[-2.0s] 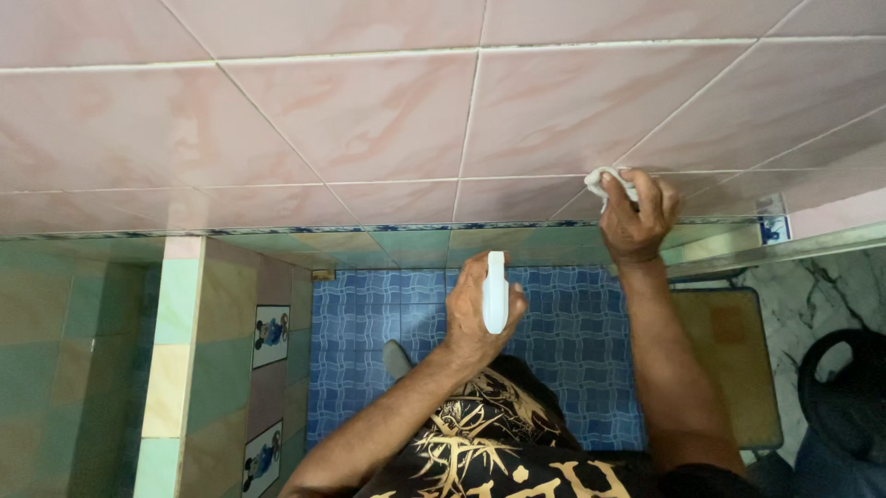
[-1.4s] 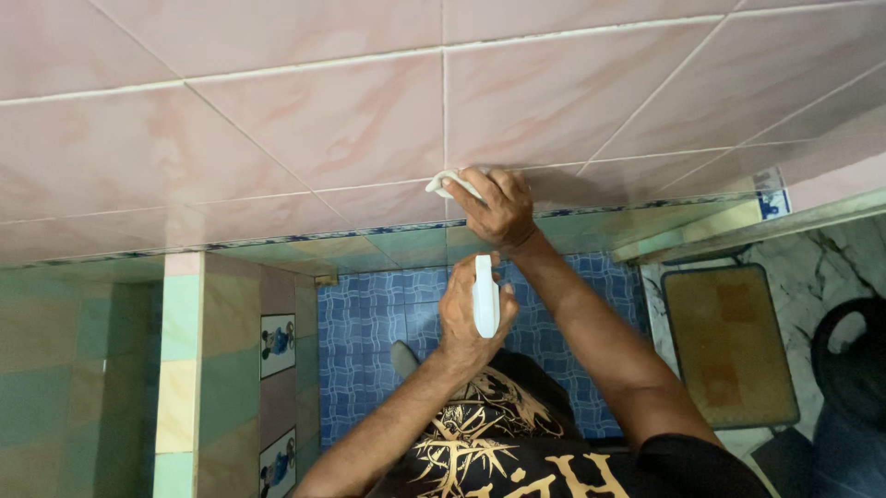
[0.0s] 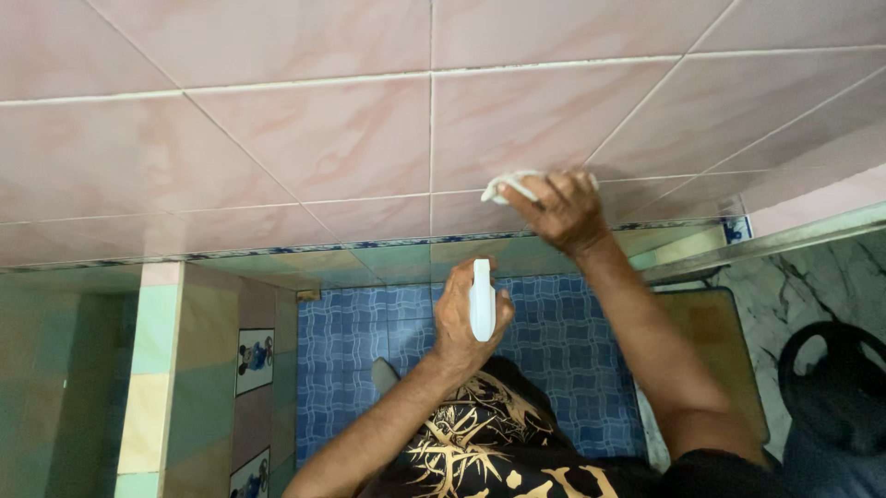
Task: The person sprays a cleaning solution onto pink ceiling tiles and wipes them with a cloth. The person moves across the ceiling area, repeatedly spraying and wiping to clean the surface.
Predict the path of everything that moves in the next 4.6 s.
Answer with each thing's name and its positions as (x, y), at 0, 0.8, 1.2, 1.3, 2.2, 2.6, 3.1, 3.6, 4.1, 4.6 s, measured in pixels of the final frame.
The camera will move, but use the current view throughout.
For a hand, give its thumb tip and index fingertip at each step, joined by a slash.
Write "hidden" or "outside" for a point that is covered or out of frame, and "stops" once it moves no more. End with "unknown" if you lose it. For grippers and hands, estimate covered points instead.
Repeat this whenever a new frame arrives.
white-headed spray bottle: (482, 304) (497, 308) (523, 311) (525, 309) (516, 302) (510, 303) (502, 304) (489, 301) (484, 298) (471, 295)
white cloth with yellow trim: (515, 185) (506, 190) (648, 67) (638, 84) (658, 74) (555, 180) (598, 123) (541, 187) (576, 72) (511, 173)
left hand: (500, 285)/(491, 258) (515, 294)/(503, 270) (541, 296)/(526, 269) (542, 295)/(531, 267) (533, 288)/(523, 264) (528, 291)/(516, 264) (520, 290)/(509, 262) (508, 290)/(498, 259) (505, 285)/(493, 255) (490, 283)/(476, 252)
right hand: (511, 193)/(502, 181) (506, 196)/(495, 186) (639, 59)/(668, 39) (636, 74)/(654, 54) (661, 93)/(680, 70) (534, 197)/(547, 183) (587, 129)/(615, 106) (531, 190)/(553, 172) (561, 91)/(597, 59) (514, 177)/(512, 164)

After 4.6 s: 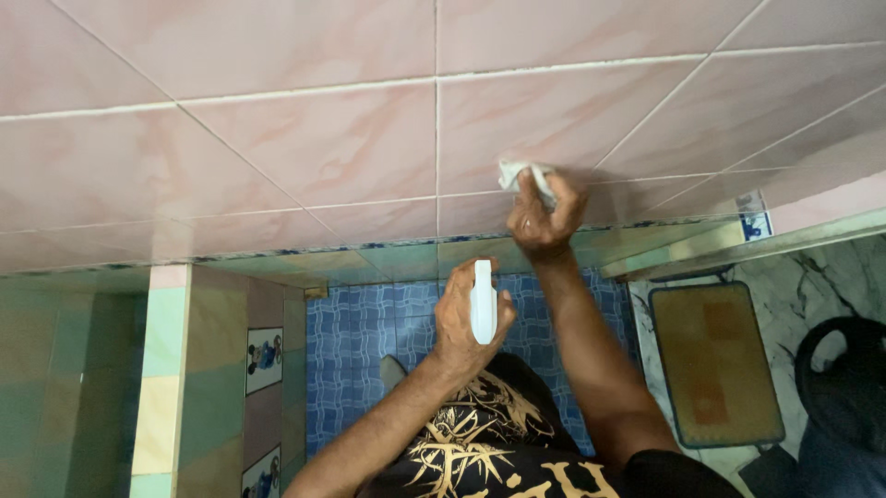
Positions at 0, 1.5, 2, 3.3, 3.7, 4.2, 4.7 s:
white-headed spray bottle: (483, 306) (440, 313) (432, 319) (539, 301) (750, 204) outside outside
white cloth with yellow trim: (523, 177) (457, 185) (451, 93) (622, 246) (711, 231) (720, 253) outside
left hand: (502, 293)/(488, 262) (461, 300)/(443, 270) (454, 307)/(434, 275) (564, 291)/(558, 265) (789, 194)/(772, 132) outside outside
right hand: (526, 181)/(525, 169) (460, 187)/(452, 178) (454, 110)/(455, 96) (662, 235)/(619, 220) (725, 226)/(723, 168) (779, 217)/(772, 184) unknown

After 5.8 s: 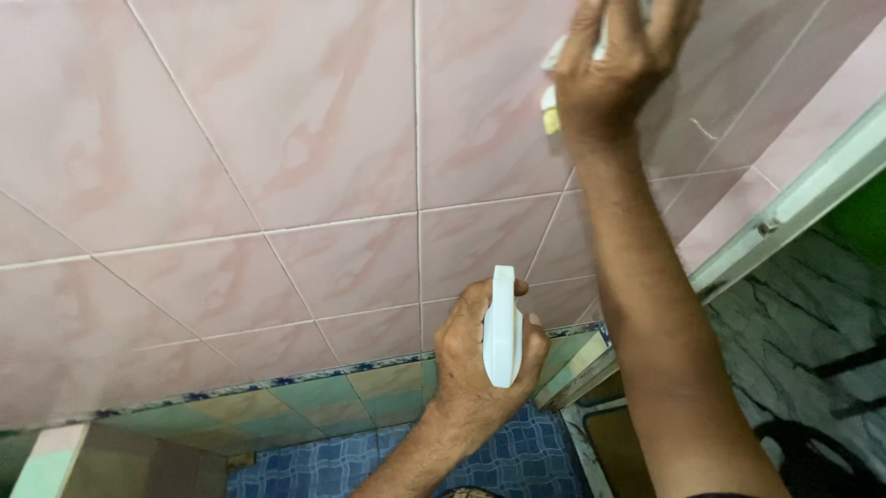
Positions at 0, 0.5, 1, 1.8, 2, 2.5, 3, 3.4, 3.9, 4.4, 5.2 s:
white-headed spray bottle: (503, 332) (521, 325) (524, 322) (521, 322) (517, 324) (508, 321) (496, 325) (503, 326) (490, 332) (487, 340) (480, 342)
white cloth with yellow trim: (568, 53) (542, 186) (590, 44) (560, 30) (513, 161) outside (477, 200) outside (450, 204) (433, 52) (426, 4)
left hand: (532, 319)/(518, 284) (545, 313)/(531, 285) (547, 310)/(532, 284) (542, 312)/(527, 284) (538, 311)/(523, 285) (529, 311)/(514, 285) (516, 314)/(501, 287) (525, 313)/(508, 286) (508, 320)/(491, 291) (508, 326)/(488, 294) (502, 329)/(480, 296)
right hand: outside (545, 191)/(548, 169) (592, 85)/(597, 51) (574, 59)/(552, 41) (521, 169)/(505, 160) (557, 20)/outside (474, 214)/(468, 204) (505, 8)/outside (457, 211)/(445, 202) (454, 84)/(429, 60) (450, 26)/outside

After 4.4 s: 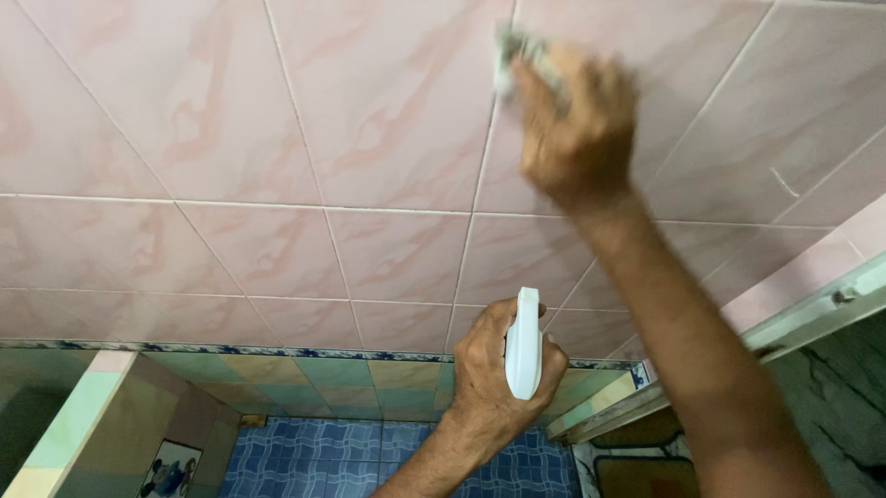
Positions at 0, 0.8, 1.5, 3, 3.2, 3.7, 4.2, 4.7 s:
white-headed spray bottle: (523, 349) (516, 348) (517, 349) (588, 349) (584, 349) (562, 336) (505, 336) (444, 288)
white cloth with yellow trim: (523, 62) (527, 16) (544, 80) (705, 51) (586, 173) (606, 16) (510, 210) (540, 26)
left hand: (547, 339)/(532, 304) (541, 340)/(525, 304) (542, 342)/(528, 308) (616, 347)/(599, 312) (609, 343)/(594, 311) (591, 332)/(569, 295) (534, 333)/(511, 299) (471, 279)/(446, 249)
right hand: (537, 95)/(518, 69) (545, 40)/outside (542, 101)/(543, 80) (700, 62)/(689, 36) (596, 181)/(582, 168) (624, 32)/(610, 6) (509, 216)/(507, 203) (556, 57)/(538, 8)

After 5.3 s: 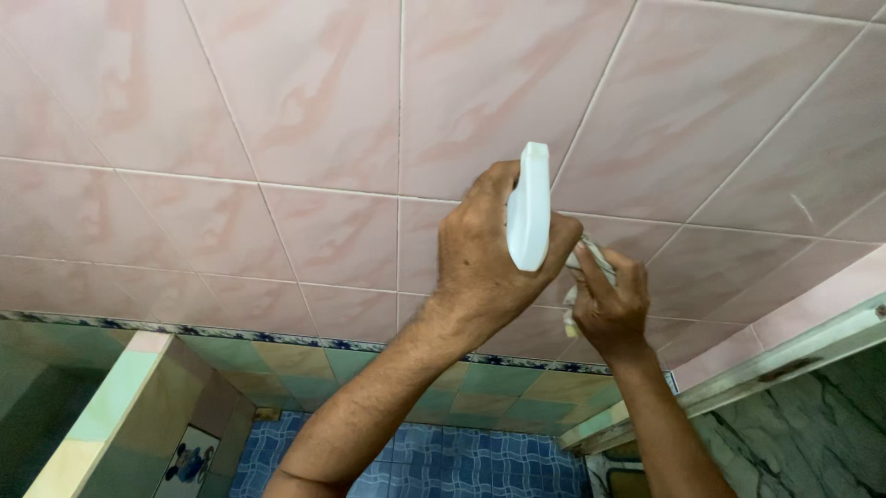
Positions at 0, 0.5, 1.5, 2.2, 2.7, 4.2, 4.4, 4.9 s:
white-headed spray bottle: (529, 213) (555, 226) (584, 252) (588, 266) (600, 277) (599, 301) (591, 303) (607, 306)
white cloth with yellow trim: (587, 267) (595, 189) (627, 132) (621, 206) hidden (776, 76) (697, 175) (797, 68)
left hand: (566, 224)/(525, 174) (597, 232)/(560, 187) (610, 250)/(589, 216) (617, 261)/(597, 233) (626, 271)/(611, 244) (626, 292)/(615, 265) (618, 294)/(606, 269) (634, 300)/(622, 273)
right hand: (577, 268)/(578, 248) (596, 205)/(588, 185) (632, 142)/(628, 128) (625, 215)/(618, 204) unknown

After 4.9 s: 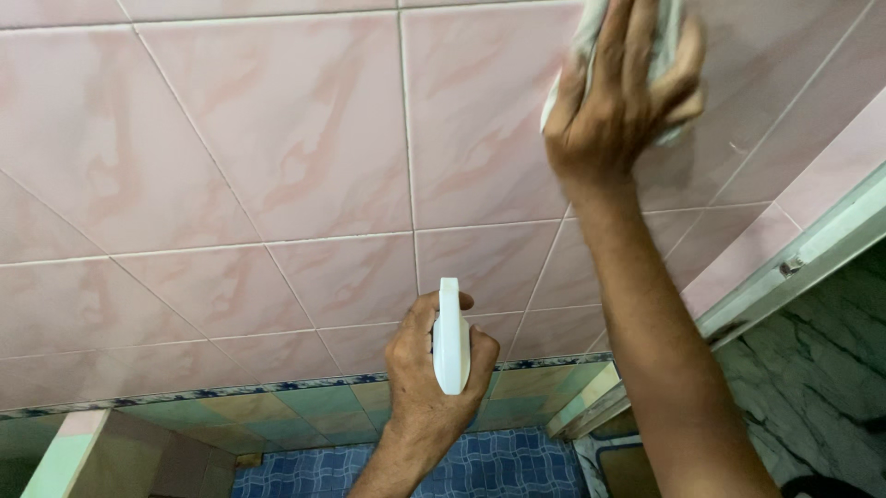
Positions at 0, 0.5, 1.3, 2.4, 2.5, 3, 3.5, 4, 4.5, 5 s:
white-headed spray bottle: (451, 342) (454, 339) (459, 330) (422, 347) (419, 347) (388, 366) (390, 369) (400, 365) (375, 337) (295, 231)
white cloth with yellow trim: (609, 48) (563, 212) (532, 209) (502, 172) (508, 93) (461, 235) (467, 48) (479, 246) (580, 261) (522, 362)
left hand: (479, 329)/(464, 301) (481, 325)/(466, 298) (485, 320)/(471, 293) (449, 331)/(431, 304) (445, 333)/(427, 305) (414, 353)/(397, 321) (415, 356)/(402, 326) (427, 353)/(412, 324) (407, 327)/(381, 295) (327, 234)/(291, 205)
right hand: (577, 61)/(622, 4) (537, 220)/(563, 188) (503, 214)/(512, 186) (486, 180)/(479, 158) (486, 119)/(481, 86) (438, 230)/(426, 212) (411, 58)/(403, 17) (454, 241)/(442, 228) (590, 257)/(600, 231) (526, 321)/(515, 290)

